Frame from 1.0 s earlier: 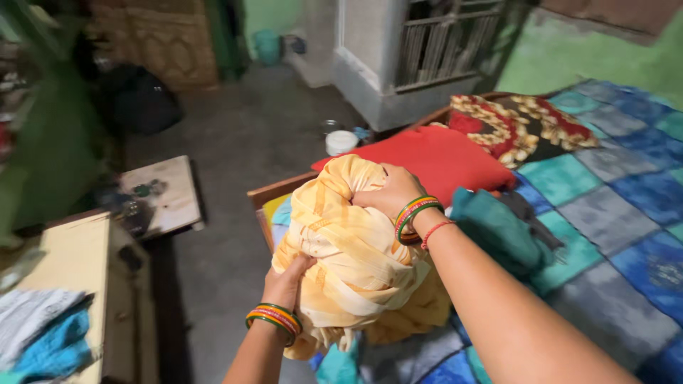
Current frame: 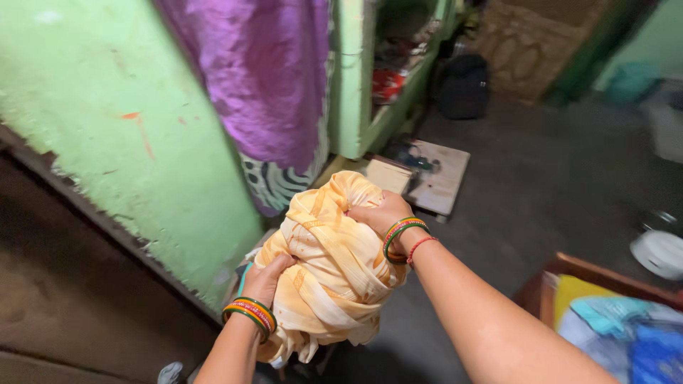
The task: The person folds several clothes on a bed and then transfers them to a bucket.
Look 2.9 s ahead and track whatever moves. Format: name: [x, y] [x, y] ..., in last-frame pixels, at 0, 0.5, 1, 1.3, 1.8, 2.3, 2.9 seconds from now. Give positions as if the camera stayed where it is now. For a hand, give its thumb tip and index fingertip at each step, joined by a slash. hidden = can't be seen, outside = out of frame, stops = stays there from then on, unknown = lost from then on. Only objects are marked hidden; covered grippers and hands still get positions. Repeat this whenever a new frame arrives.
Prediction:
yellow and cream cloth bundle: [329, 265] [255, 237] [264, 248] [265, 264] [276, 253] [285, 259] [285, 259]
left hand: [292, 258]/[296, 247] [216, 227]/[216, 220] [223, 245]/[224, 241] [228, 269]/[229, 269] [240, 259]/[224, 249] [279, 253]/[267, 236] [279, 247]/[266, 235]
right hand: [348, 214]/[354, 203] [267, 182]/[269, 175] [264, 205]/[269, 198] [269, 222]/[277, 215] [278, 210]/[283, 189] [286, 235]/[284, 220] [288, 224]/[291, 209]

